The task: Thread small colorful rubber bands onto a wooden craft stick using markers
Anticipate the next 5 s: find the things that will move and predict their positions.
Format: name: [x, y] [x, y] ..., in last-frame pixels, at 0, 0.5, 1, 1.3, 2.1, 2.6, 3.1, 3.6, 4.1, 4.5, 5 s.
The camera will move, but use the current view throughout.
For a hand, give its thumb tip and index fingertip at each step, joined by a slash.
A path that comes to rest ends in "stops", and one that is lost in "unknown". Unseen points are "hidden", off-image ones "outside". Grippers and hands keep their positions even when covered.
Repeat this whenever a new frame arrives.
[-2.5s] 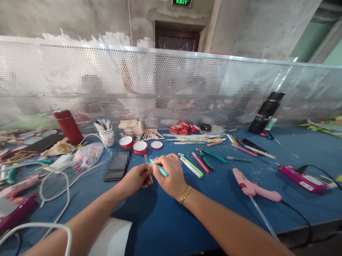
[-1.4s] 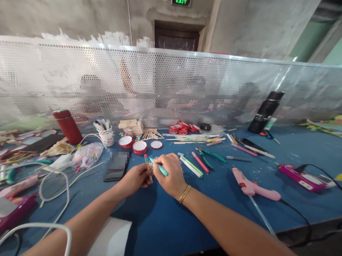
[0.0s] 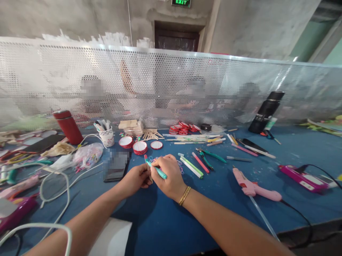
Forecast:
teal marker: [158, 170] [160, 168] [166, 162] [167, 163] [162, 170] [163, 168] stops
right hand: [153, 167]/[153, 168] [155, 165]/[155, 167] [161, 161]/[160, 161] [158, 160]/[161, 165] [157, 166]/[157, 168] [158, 164]/[158, 167] [155, 166]/[155, 167] stops

